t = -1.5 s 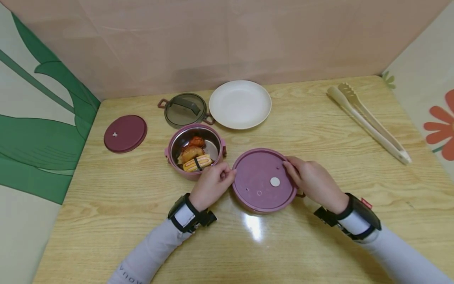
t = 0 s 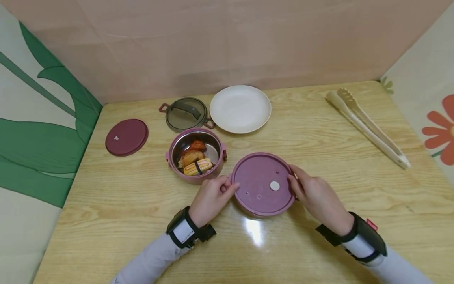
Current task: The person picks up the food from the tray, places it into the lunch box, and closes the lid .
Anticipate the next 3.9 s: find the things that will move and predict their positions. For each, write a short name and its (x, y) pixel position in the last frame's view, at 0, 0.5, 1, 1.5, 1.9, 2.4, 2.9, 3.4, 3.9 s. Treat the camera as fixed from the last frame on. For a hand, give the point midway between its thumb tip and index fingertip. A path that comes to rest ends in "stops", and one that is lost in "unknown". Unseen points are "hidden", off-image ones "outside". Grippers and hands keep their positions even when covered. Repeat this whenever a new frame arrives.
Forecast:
left hand: (247, 189) (228, 180) (173, 141) (140, 121) (132, 118) (140, 122) (143, 125) (147, 126) (147, 130)

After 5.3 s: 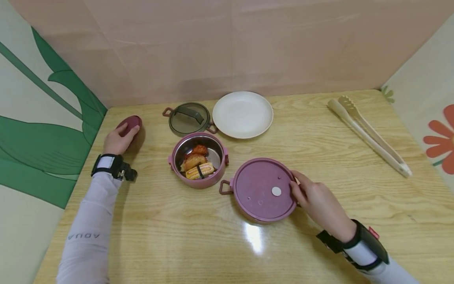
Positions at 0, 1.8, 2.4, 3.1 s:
round purple lid with white valve: (130, 125) (134, 128) (149, 138) (178, 148)
left hand: (143, 124) (129, 115) (147, 124) (175, 130)
right hand: (301, 178) (301, 178) (301, 164) (259, 140)

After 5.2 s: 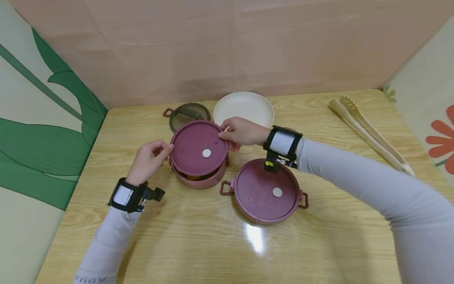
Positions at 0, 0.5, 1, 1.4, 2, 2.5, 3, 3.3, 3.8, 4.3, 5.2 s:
round purple lid with white valve: (199, 148) (200, 152) (200, 156) stops
right hand: (231, 138) (230, 144) (230, 147) stops

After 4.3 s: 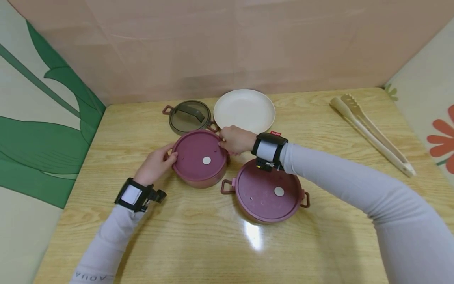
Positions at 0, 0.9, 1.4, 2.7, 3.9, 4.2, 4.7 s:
left hand: (190, 148) (190, 147) (189, 151) (191, 141) (184, 149) (183, 156) (185, 158)
right hand: (231, 147) (230, 147) (234, 151) (228, 141) (238, 142) (239, 149) (238, 152)

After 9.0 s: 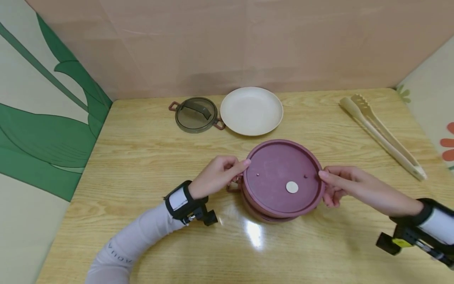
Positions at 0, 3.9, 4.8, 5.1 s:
round purple lid with white valve: (283, 177) (271, 176) (246, 171) (244, 172)
purple steel-lined lunch box tier with food: (279, 215) (268, 215) (245, 208) (244, 209)
lidded purple lunch box tier with side latches: (274, 220) (265, 218) (246, 212) (245, 211)
left hand: (253, 170) (241, 174) (219, 173) (217, 173)
right hand: (334, 183) (313, 177) (290, 170) (288, 171)

